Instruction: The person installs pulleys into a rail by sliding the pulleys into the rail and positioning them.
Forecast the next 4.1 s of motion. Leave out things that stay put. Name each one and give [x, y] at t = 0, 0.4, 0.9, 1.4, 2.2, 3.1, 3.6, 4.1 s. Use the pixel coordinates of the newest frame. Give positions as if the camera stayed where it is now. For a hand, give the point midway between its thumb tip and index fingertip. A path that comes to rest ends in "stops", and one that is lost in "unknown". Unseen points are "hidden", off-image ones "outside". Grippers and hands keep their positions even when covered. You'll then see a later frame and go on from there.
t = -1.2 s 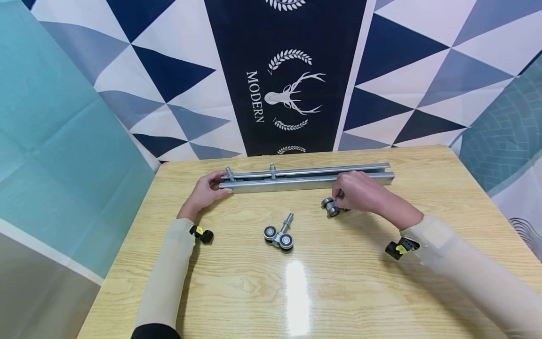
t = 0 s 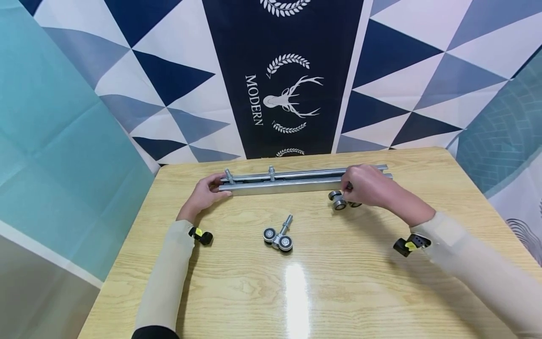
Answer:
metal four-wheel pulley with bolt: [343, 199] [352, 190] [365, 185] [379, 178] [400, 167] [407, 167] [405, 172] [401, 174]
right hand: [359, 194] [363, 185] [375, 179] unknown

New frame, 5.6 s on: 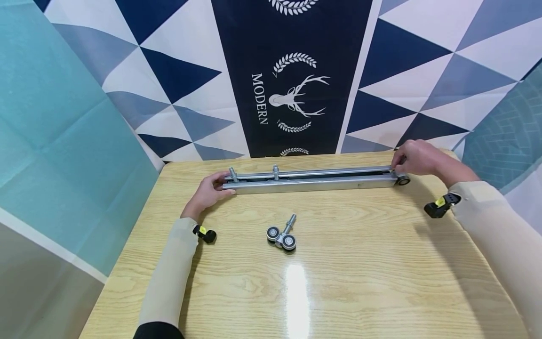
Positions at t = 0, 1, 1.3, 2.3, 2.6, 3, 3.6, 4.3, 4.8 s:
metal four-wheel pulley with bolt: [398, 176] [398, 174] [398, 174] [394, 174] [388, 173] [377, 172] [367, 173] [349, 173] [339, 173]
right hand: [404, 170] [406, 163] [407, 163] [402, 164] [396, 165] [386, 165] [375, 165] [356, 167] [345, 167]

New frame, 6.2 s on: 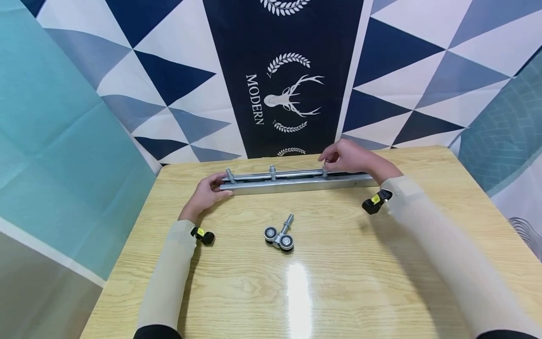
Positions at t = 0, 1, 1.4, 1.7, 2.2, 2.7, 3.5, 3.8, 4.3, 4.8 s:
metal four-wheel pulley with bolt: [279, 235] [279, 235] [279, 235] [279, 235] [279, 235] [280, 235] [280, 237] [281, 235] [286, 228] [288, 227]
right hand: [332, 165] [346, 162] [334, 176] [325, 187] [308, 210] [297, 225] [294, 230] [296, 228] [302, 220] [299, 221]

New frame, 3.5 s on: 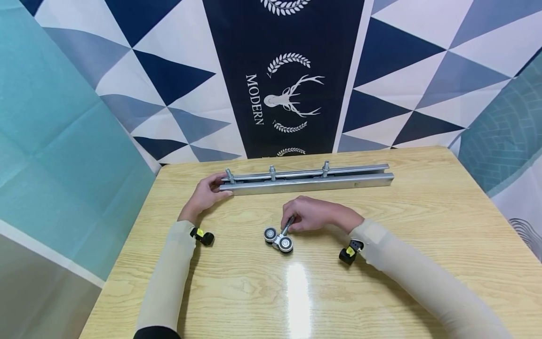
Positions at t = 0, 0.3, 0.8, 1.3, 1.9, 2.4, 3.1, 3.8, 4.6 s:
metal four-wheel pulley with bolt: [279, 237] [281, 235] [286, 229] [288, 227] [289, 227] [289, 227] [287, 227] [292, 220] [320, 198]
right hand: [294, 231] [296, 228] [302, 220] [299, 222] [289, 223] [290, 224] [287, 223] [294, 213] [321, 191]

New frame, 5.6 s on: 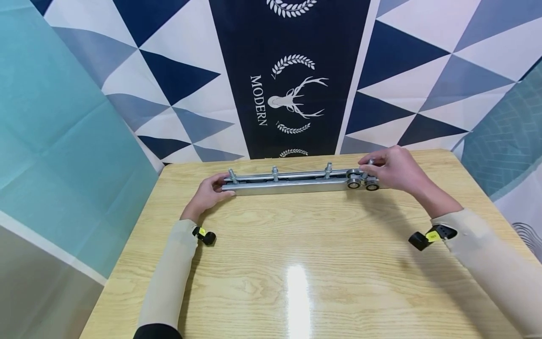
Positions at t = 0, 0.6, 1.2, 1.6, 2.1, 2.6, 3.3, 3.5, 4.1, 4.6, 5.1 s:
metal four-wheel pulley with bolt: [363, 179] [390, 170] [410, 163] [413, 166] [410, 170] [406, 177] [401, 177] [395, 175] [386, 173] stops
right hand: [370, 168] [398, 157] [417, 150] [419, 152] [417, 157] [410, 164] [404, 166] [400, 165] [389, 166] stops

